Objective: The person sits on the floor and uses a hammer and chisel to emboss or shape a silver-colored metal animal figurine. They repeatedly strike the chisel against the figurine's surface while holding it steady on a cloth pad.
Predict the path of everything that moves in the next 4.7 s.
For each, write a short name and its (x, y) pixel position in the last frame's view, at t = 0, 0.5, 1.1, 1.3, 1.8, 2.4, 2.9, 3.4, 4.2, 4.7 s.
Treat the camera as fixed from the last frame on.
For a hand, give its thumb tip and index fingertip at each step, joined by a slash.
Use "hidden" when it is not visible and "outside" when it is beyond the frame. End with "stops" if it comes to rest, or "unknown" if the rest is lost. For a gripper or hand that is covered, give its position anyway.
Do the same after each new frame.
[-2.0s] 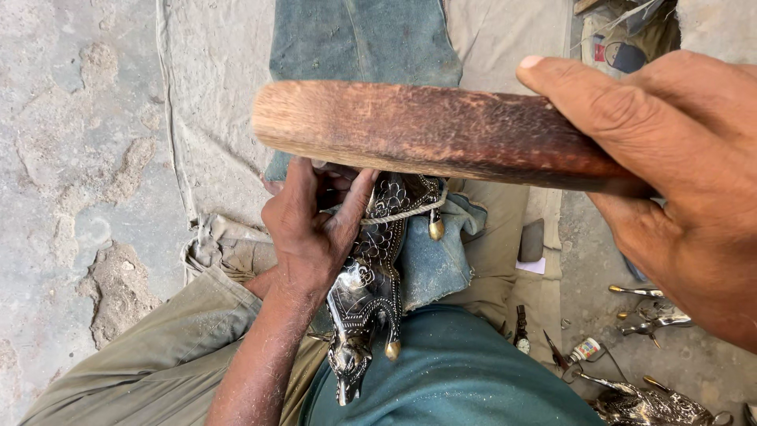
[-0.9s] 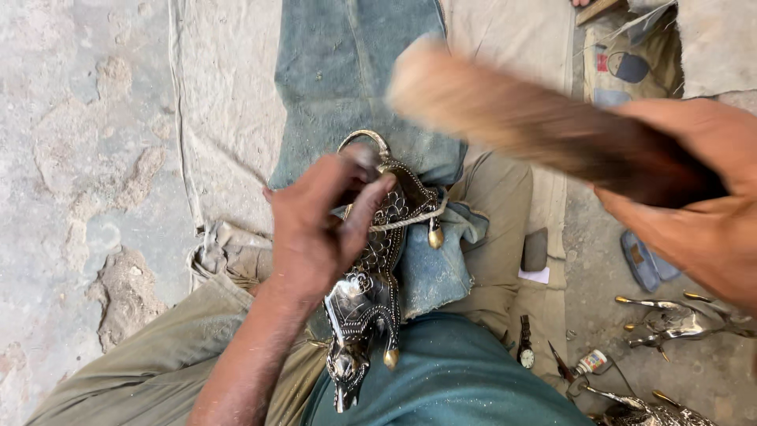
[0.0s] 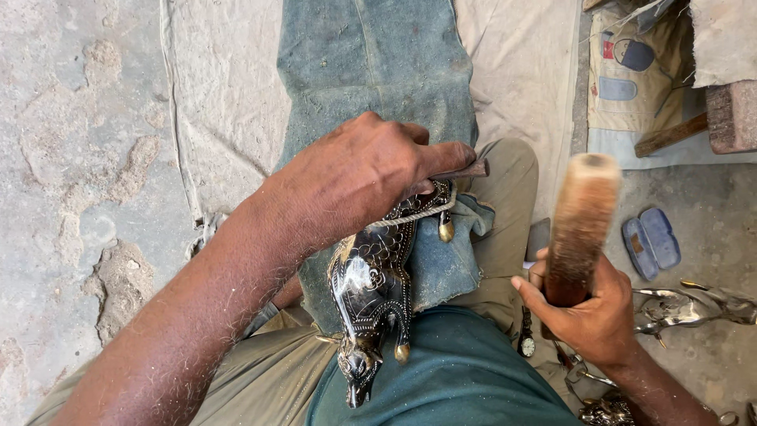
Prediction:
wooden mallet stick: (580, 234) (589, 249) (643, 191) (692, 154) (555, 105) (502, 106) (517, 110) (683, 102) (533, 237) (567, 250)
small steel chisel: (461, 170) (467, 189) (438, 171) (431, 154) (395, 151) (381, 151) (365, 168) (418, 164) (480, 183) (478, 207)
left hand: (433, 181)/(472, 154) (438, 175)/(479, 169) (422, 195)/(439, 157) (419, 179)/(433, 139) (402, 179)/(392, 138) (394, 173)/(372, 129) (384, 174)/(356, 156) (417, 189)/(417, 154) (441, 174)/(478, 160) (444, 189)/(482, 191)
right hand: (521, 286)/(543, 255) (522, 286)/(542, 273) (567, 254)/(590, 237) (593, 219)/(612, 214) (621, 174)/(589, 102) (554, 116)/(524, 60) (592, 134)/(573, 76) (591, 160)/(622, 91) (516, 280)/(529, 262) (509, 279)/(526, 265)

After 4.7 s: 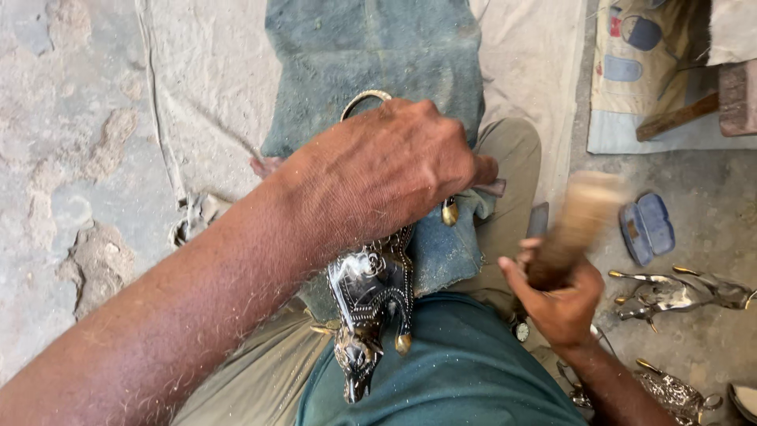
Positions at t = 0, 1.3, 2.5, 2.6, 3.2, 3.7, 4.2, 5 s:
wooden mallet stick: (571, 233) (695, 211) (697, 9) (536, 105) outside (735, 30) (583, 140) (711, 190)
small steel chisel: (485, 186) (435, 165) (362, 139) (364, 157) (339, 159) (393, 138) (436, 151) (399, 132)
left hand: (449, 165)/(490, 168) (423, 185)/(441, 151) (385, 166)/(359, 127) (384, 167)/(354, 139) (371, 168)/(344, 173) (405, 171)/(399, 129) (414, 175)/(435, 134) (409, 165)/(403, 116)
right hand: (510, 263)/(528, 248) (596, 240)/(649, 192) (647, 88)/(665, 77) (622, 109)/(640, 86) (606, 92)/(604, 47) outside (593, 212)/(614, 194) (626, 222)/(669, 177)

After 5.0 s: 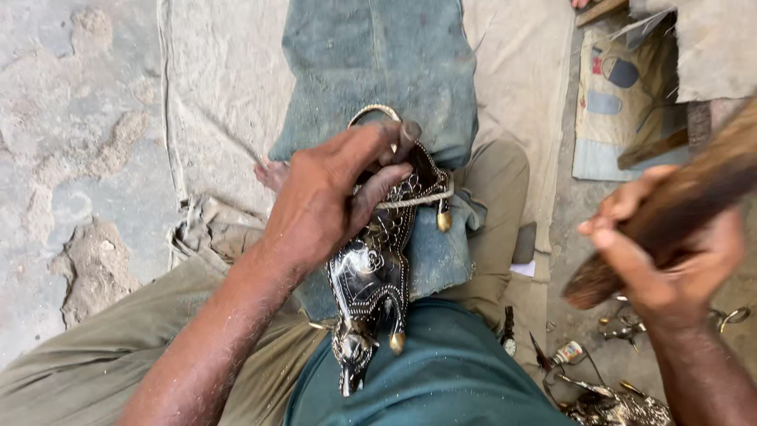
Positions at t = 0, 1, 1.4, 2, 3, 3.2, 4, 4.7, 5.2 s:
wooden mallet stick: (680, 207) (621, 99) (720, 86) (498, 102) (508, 151) (493, 162) (464, 257) (466, 247) (466, 247)
small steel chisel: (403, 142) (359, 146) (378, 131) (376, 149) (312, 198) (325, 198) (420, 222) (493, 240) (495, 222)
engraved metal bull figurine: (376, 244) (376, 244) (376, 244) (376, 244) (376, 244) (376, 244) (376, 244) (376, 244) (352, 227)
left hand: (411, 172)/(407, 127) (376, 179)/(365, 142) (387, 169)/(371, 117) (391, 176)/(371, 132) (318, 218)/(312, 187) (327, 217)/(327, 188) (411, 299)/(409, 276) (385, 340)/(313, 285) (342, 328)/(289, 254)
right hand: (607, 236)/(644, 195) (561, 192)/(579, 147) (619, 142)/(648, 91) (603, 116)/(565, 68) (471, 234)/(478, 196) (454, 237)/(458, 195) (463, 296)/(476, 254) (495, 247)/(507, 218) (466, 244)/(478, 203)

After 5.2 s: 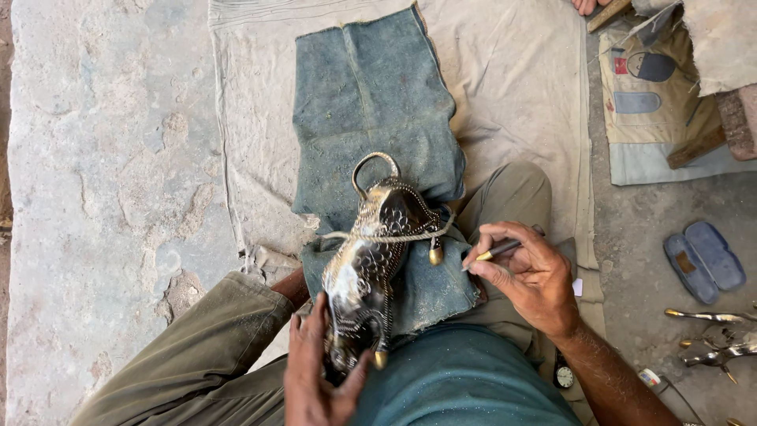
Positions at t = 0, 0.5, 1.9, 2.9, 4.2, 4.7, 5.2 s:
small steel chisel: (506, 246) (485, 205) (443, 178) (452, 193) (309, 406) (302, 259) (329, 243)
left hand: (373, 357)/(319, 291) (342, 348)/(304, 271) (350, 350)/(311, 282) (346, 359)/(306, 290) (354, 372)/(352, 366) (311, 272)/(306, 242) (342, 266)/(337, 256)
right hand: (480, 270)/(486, 229) (462, 226)/(470, 198) (418, 194)/(420, 179) (428, 214)/(430, 202) (437, 302)/(457, 246) (431, 236)/(437, 185) (423, 204)/(415, 201)

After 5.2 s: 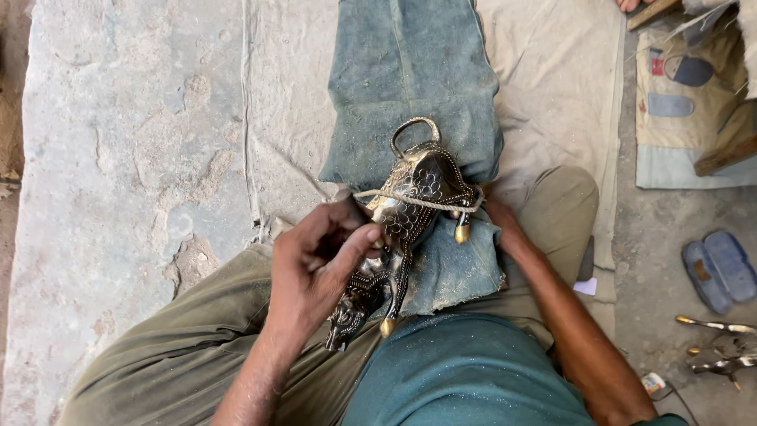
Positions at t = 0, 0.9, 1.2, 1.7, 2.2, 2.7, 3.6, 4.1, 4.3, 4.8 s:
wooden mallet stick: hidden (564, 178) (615, 135) (488, 101) (543, 122) (528, 231) (613, 229) (504, 138) (466, 160) (413, 128)
small steel chisel: (358, 213) (380, 211) (374, 217) (378, 218) (414, 210) (441, 214) (420, 200) (378, 196) (382, 207) (372, 219)
left hand: (371, 236)/(365, 227) (398, 233)/(379, 216) (395, 233)/(372, 222) (399, 230)/(376, 214) (413, 236)/(413, 199) (424, 238)/(440, 207) (416, 220)/(427, 191) (392, 227)/(376, 200) (396, 230)/(383, 202) (387, 235)/(371, 217)
right hand: (448, 187)/(439, 184) (534, 215)/(542, 180) (552, 221)/(558, 162) (525, 179)/(538, 134) (549, 202)/(553, 176) (543, 281)/(543, 254) (543, 261)/(551, 256) (543, 195)/(545, 137) (517, 170)/(484, 121) (504, 162)/(473, 104)

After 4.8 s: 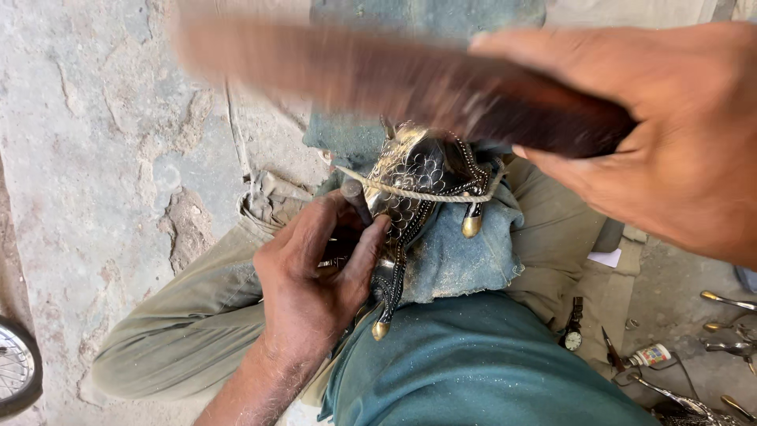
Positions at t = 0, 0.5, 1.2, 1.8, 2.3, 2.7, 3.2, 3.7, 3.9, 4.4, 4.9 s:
wooden mallet stick: (414, 85) (437, 86) (559, 78) (584, 193) (658, 240) (658, 274) (624, 230) (651, 154) (612, 156) (639, 165) (576, 142)
small steel chisel: (360, 204) (356, 202) (404, 179) (449, 208) (462, 242) (469, 257) (455, 233) (424, 178) (434, 179) (450, 192) (416, 175)
left hand: (378, 223)/(358, 201) (382, 224)/(357, 213) (403, 226)/(392, 189) (426, 246)/(449, 200) (431, 266)/(482, 230) (437, 256)/(488, 254) (422, 251)/(477, 235) (409, 216)/(429, 161) (415, 216)/(433, 164) (424, 220)/(446, 185) (408, 216)/(417, 163)
right hand: (538, 137)/(504, 52) (548, 146)/(514, 68) (590, 176)/(574, 115) (562, 261)/(577, 229) (557, 284)/(574, 268) (571, 271)/(596, 259) (557, 244)/(574, 241) (570, 245)/(592, 209) (568, 235)/(578, 209) (564, 228)/(584, 191) (576, 212)/(584, 178)

